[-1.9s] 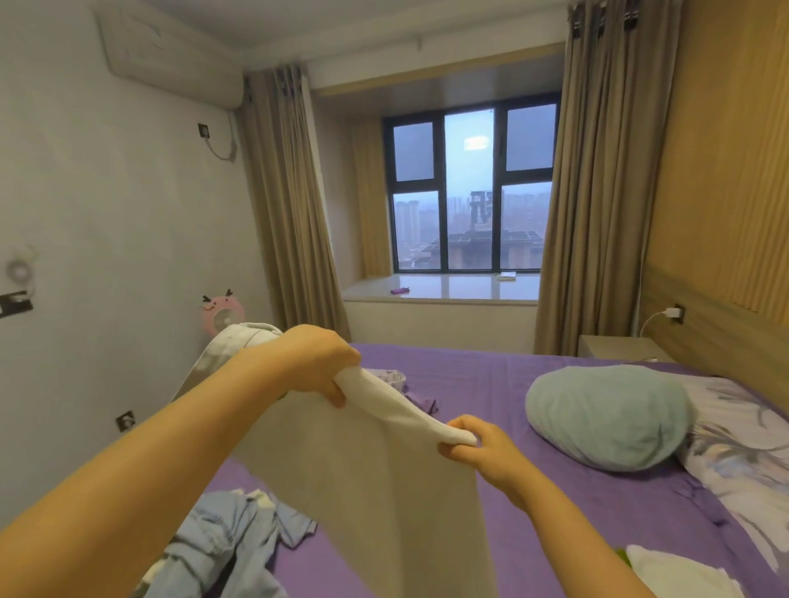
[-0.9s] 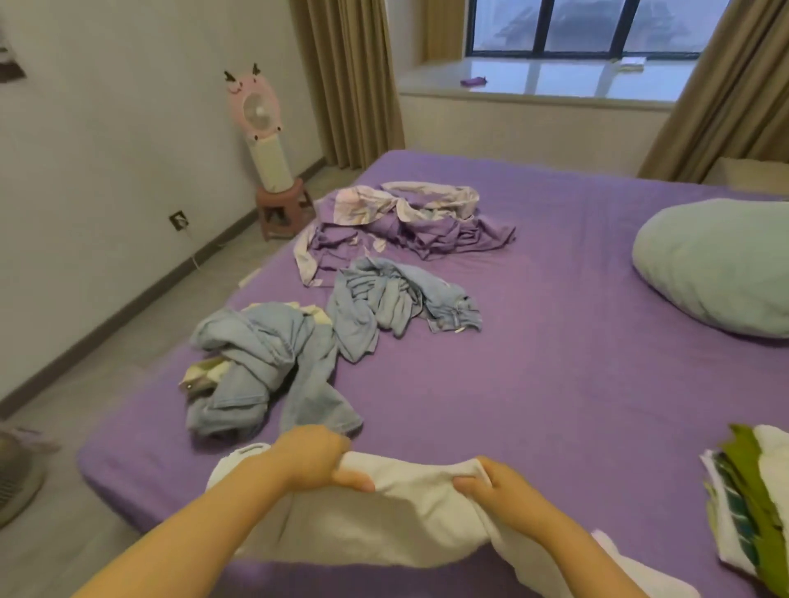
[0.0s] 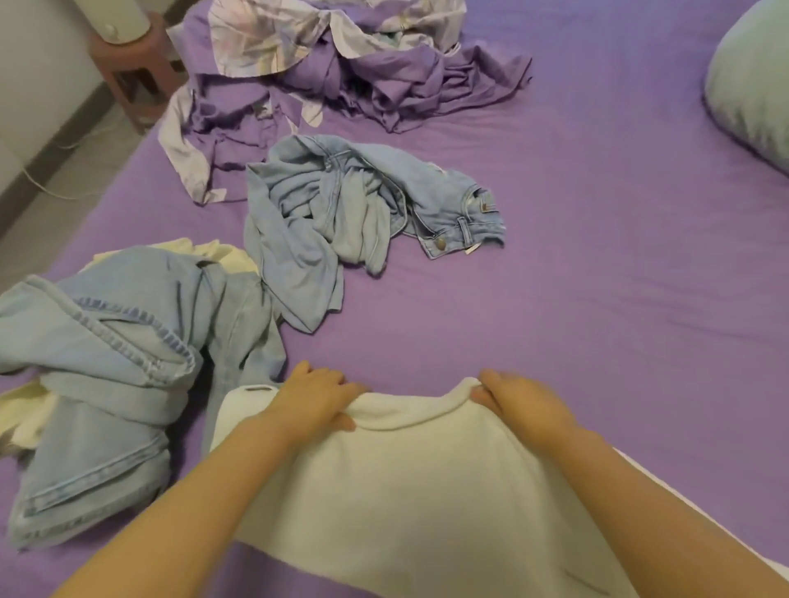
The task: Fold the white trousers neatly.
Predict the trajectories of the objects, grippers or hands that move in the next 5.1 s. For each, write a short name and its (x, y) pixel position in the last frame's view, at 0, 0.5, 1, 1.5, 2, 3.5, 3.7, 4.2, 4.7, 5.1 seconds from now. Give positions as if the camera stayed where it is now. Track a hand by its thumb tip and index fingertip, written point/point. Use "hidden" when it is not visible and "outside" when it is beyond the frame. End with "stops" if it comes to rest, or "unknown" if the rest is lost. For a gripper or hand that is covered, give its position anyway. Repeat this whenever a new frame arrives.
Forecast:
white trousers: (432, 493) (481, 502) (514, 507) (552, 532) (585, 519) (467, 452) (483, 444) (506, 469) (609, 522) (571, 492)
left hand: (357, 411)/(369, 376) (460, 441)/(448, 406) (469, 446)/(451, 378) (635, 486)/(642, 466) (747, 508)/(716, 474) (608, 438)/(625, 428) (610, 454)/(597, 443) (583, 403)/(575, 402) (609, 421)/(598, 416) (762, 488)/(748, 451)
right hand: (481, 386)/(493, 394) (500, 394)/(509, 389) (537, 427)/(551, 413) (662, 512)/(667, 491) outside (713, 553)/(712, 518) (747, 541)/(779, 567) (777, 493)/(766, 464) outside outside

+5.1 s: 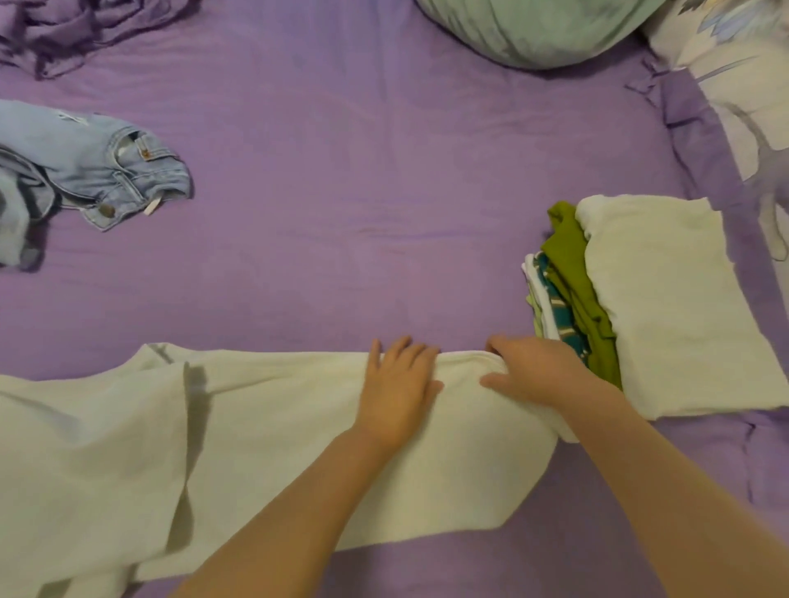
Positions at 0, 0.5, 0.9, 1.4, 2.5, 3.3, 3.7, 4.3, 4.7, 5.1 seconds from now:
white trousers: (253, 444) (299, 417) (315, 392) (303, 387) (237, 466) (217, 471) (200, 463) (101, 471) (158, 461) (225, 464)
left hand: (438, 376)/(435, 344) (481, 347)/(471, 317) (549, 385)/(568, 353) (536, 345)/(544, 358) (363, 438)/(323, 391) (182, 344)/(192, 334) (147, 327)/(165, 322) (5, 396)/outside (30, 444)/(3, 390) (190, 454)/(211, 427)
right hand: (484, 367)/(492, 354) (515, 351)/(507, 317) (544, 466)/(544, 433) (531, 450)/(544, 440) (454, 447)/(461, 395) (232, 379)/(222, 349) (237, 343)/(231, 334) (127, 420)/(181, 363) (247, 387)/(262, 384) (526, 386)/(531, 381)

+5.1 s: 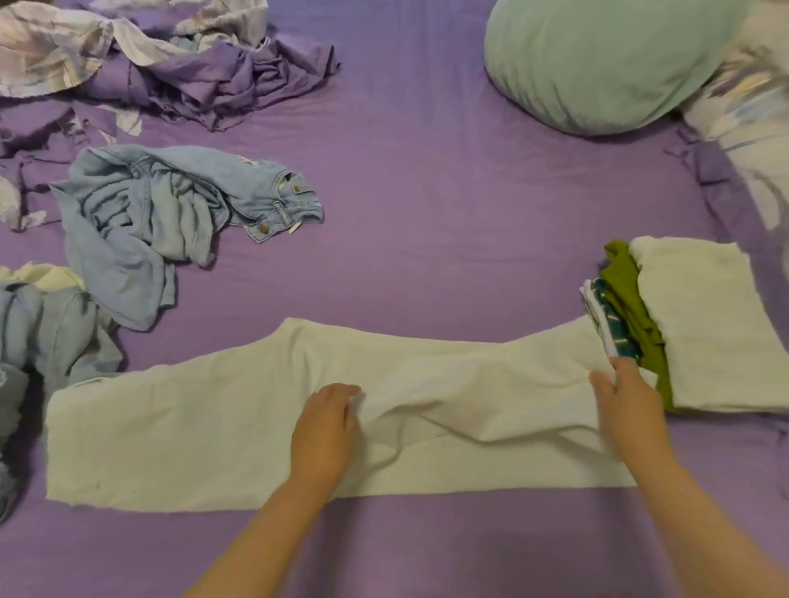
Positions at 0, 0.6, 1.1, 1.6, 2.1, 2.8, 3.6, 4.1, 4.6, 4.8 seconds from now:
white trousers: (370, 413) (369, 408) (387, 425) (370, 419) (352, 405) (368, 409) (382, 412) (366, 414) stops
left hand: (348, 402)/(357, 387) (470, 391)/(460, 395) (430, 348)/(429, 335) (398, 353)/(398, 339) (451, 379)/(448, 380) (496, 464)/(489, 462) (542, 463)/(542, 456) (530, 463)/(546, 435) (413, 448)/(430, 413) (305, 429)/(318, 396)
right hand: (597, 372)/(600, 370) (625, 410)/(620, 380) (587, 387)/(575, 369) (602, 360)/(592, 345) (536, 455)/(520, 442) (628, 481)/(603, 439) (664, 476)/(647, 456) (592, 421)/(579, 380) (498, 430)/(506, 402) (412, 426)/(424, 425)

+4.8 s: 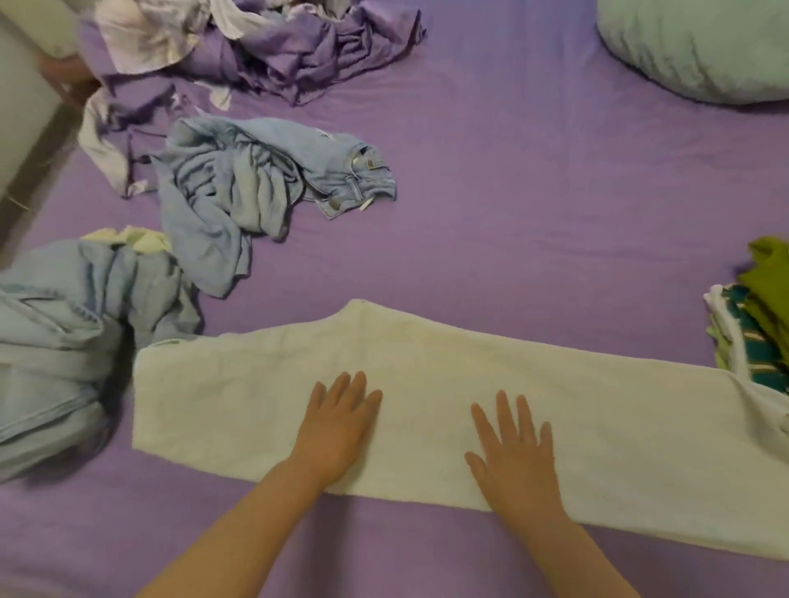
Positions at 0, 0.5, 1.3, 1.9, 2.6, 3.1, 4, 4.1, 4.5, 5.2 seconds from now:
white trousers: (425, 413) (393, 411) (377, 416) (558, 420) (555, 431) (541, 429) (587, 432) (626, 445) (680, 517) (397, 538)
left hand: (356, 415)/(373, 382) (240, 366)/(246, 321) (266, 377)/(274, 339) (405, 368)/(417, 337) (444, 424)/(433, 374) (384, 367)/(366, 328) (533, 373)/(549, 328) (550, 388)/(590, 310) (550, 439)/(527, 391) (434, 412)/(440, 382)
right hand: (472, 432)/(484, 430) (284, 443)/(288, 389) (254, 385)/(265, 369) (481, 407)/(499, 384) (465, 410)/(487, 368) (441, 416)/(456, 383) (523, 412)/(555, 358) (563, 412)/(592, 356) (578, 547)/(575, 492) (436, 531)/(434, 504)

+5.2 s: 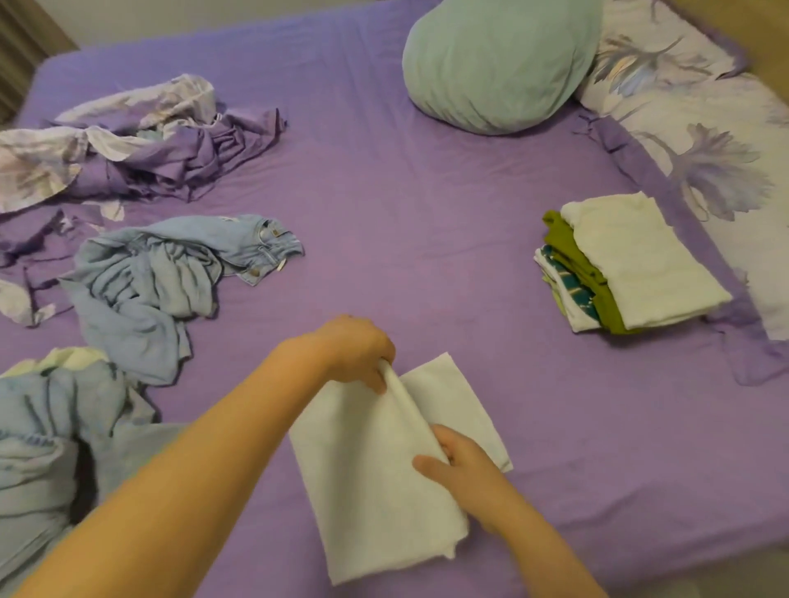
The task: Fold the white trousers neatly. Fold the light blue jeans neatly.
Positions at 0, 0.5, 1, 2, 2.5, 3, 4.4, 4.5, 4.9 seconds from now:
white trousers: (388, 469) (412, 431) (410, 433) (711, 430) (677, 415) stops
left hand: (386, 385)/(384, 365) (378, 414)/(358, 383) (354, 439)/(331, 449) (624, 432)/(593, 410) (649, 508)/(641, 430) (589, 463)/(581, 445) (157, 316)/(162, 309) (170, 302)/(170, 292) (196, 289)/(177, 262)
right hand: (413, 458)/(406, 443) (473, 410)/(478, 391) (456, 407)/(462, 406) (773, 428)/(776, 424) (713, 464)/(719, 415) (673, 453)/(669, 430) (223, 277)/(228, 266) (222, 269)/(226, 259) (215, 259)/(217, 229)

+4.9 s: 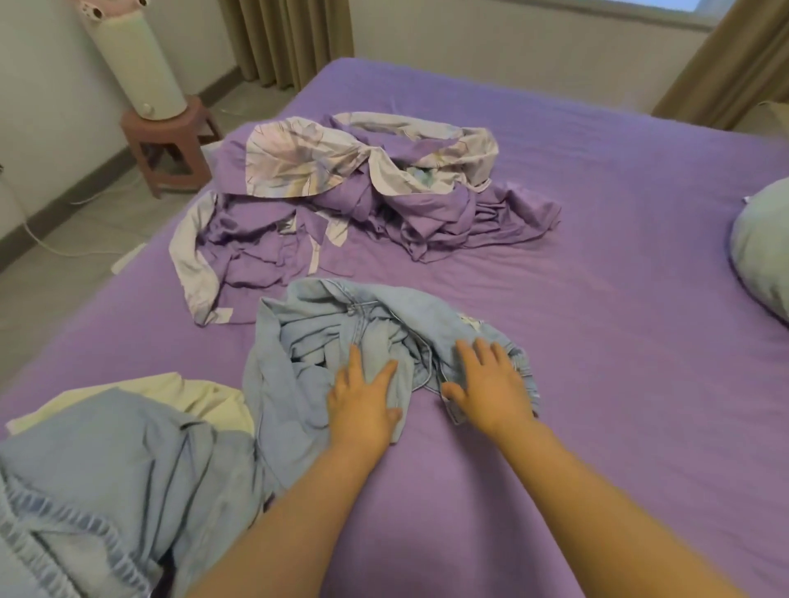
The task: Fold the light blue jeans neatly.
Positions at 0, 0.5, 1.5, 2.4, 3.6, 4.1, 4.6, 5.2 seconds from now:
left hand: (397, 402)/(391, 353) (392, 404)/(409, 368) unknown
right hand: (442, 380)/(459, 337) (504, 358)/(501, 362) unknown

